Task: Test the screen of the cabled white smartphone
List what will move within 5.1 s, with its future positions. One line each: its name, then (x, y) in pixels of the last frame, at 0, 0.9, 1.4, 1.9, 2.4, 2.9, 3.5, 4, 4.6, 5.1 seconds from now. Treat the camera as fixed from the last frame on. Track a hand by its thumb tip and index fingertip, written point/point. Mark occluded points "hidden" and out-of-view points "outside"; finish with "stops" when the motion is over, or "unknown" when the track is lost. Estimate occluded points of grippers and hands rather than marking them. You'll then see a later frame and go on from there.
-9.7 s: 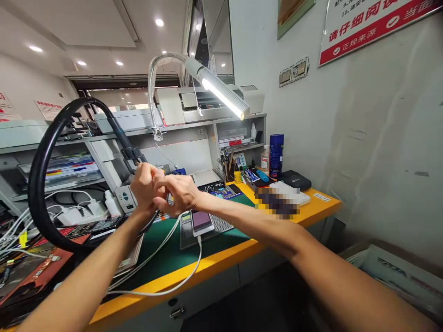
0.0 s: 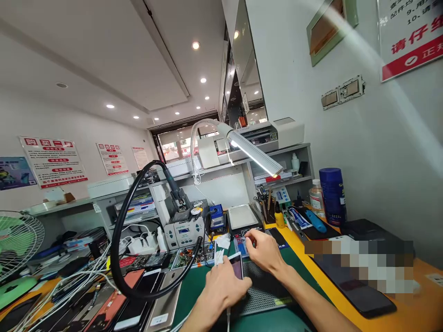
white smartphone with cable: (235, 268) (218, 244) (231, 239) (235, 250) (232, 248) (236, 237) (228, 246) stops
left hand: (243, 278)/(231, 265) (216, 246)/(220, 245) (239, 248)/(221, 233) (238, 272)/(227, 242) (235, 272)/(226, 250) (230, 253)/(233, 244) (217, 253)/(229, 245) (217, 252)/(226, 246) (217, 251)/(227, 249) (216, 248)/(230, 248)
right hand: (248, 238)/(246, 241) (241, 235)/(235, 240) (244, 231)/(228, 235) (236, 252)/(231, 242) (232, 251)/(226, 243) (237, 227)/(234, 234) (229, 243)/(226, 244) (228, 249)/(226, 243) (228, 236)/(221, 248) (228, 240)/(221, 248)

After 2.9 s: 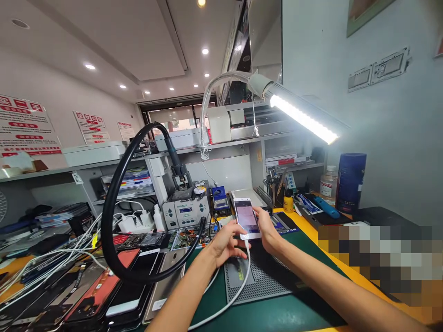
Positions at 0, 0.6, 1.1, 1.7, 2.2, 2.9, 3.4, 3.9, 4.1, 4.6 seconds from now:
white smartphone with cable: (246, 219) (238, 227) (236, 228) (238, 228) (239, 231) stops
left hand: (248, 234)/(246, 225) (231, 234)/(242, 226) (230, 233)/(238, 227) (231, 232)/(241, 230) (229, 229)/(243, 230) (231, 229)/(247, 231) stops
right hand: (249, 208)/(245, 215) (244, 224)/(239, 225) (243, 230)/(239, 225) (243, 217)/(234, 229) (242, 221)/(233, 229) (241, 222)/(235, 229) (240, 225)/(233, 229) (240, 224)/(229, 228) (240, 223)/(228, 228) (244, 238)/(233, 227)

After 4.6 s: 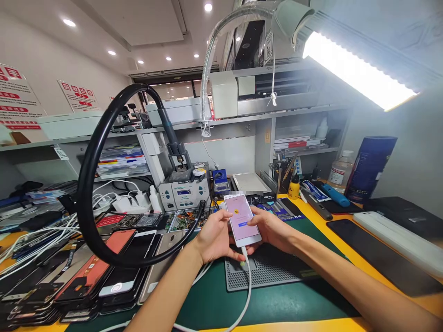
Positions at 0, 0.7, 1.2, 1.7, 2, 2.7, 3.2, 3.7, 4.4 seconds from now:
left hand: (234, 215)/(250, 221) (231, 204)/(251, 210) (229, 205)/(250, 211) (230, 206)/(254, 211) (229, 205)/(255, 210) (230, 206)/(255, 211) (230, 205)/(255, 211) stops
right hand: (248, 225)/(236, 213) (244, 212)/(235, 211) (257, 206)/(250, 199) (258, 228)/(244, 219) (256, 229)/(244, 221) (254, 231)/(242, 223) (258, 224)/(246, 215) (259, 230)/(248, 226) (250, 231)/(238, 220)

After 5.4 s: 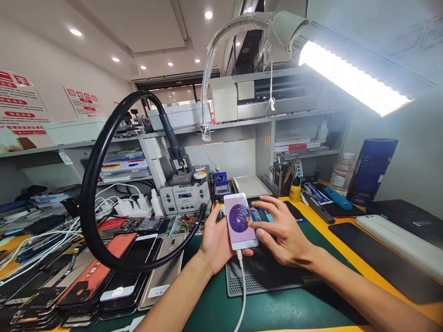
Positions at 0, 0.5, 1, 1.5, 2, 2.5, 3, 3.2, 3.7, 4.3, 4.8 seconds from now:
white smartphone with cable: (240, 221) (242, 222) (247, 226) (248, 227) (244, 223) (240, 220) (240, 220) (242, 221) stops
left hand: (222, 203)/(250, 208) (223, 205)/(250, 208) (228, 207)/(254, 212) (230, 207)/(258, 214) (224, 204)/(252, 210) (221, 203)/(248, 208) (220, 203)/(247, 205) (222, 204)/(249, 206) (225, 204)/(253, 209) stops
right hand: (261, 232)/(249, 228) (253, 249)/(241, 241) (251, 234)/(237, 223) (256, 219)/(243, 209) (261, 218)/(250, 210) (261, 231)/(248, 225) (256, 245)/(243, 238) (254, 241)/(240, 231) (261, 223)/(248, 213) (256, 235)/(243, 225) (260, 227)/(248, 216)

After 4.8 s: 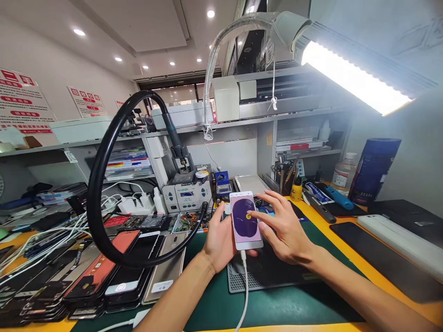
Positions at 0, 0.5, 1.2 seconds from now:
right hand: (262, 225)/(249, 215) (256, 231)/(244, 219) (253, 231)/(242, 215)

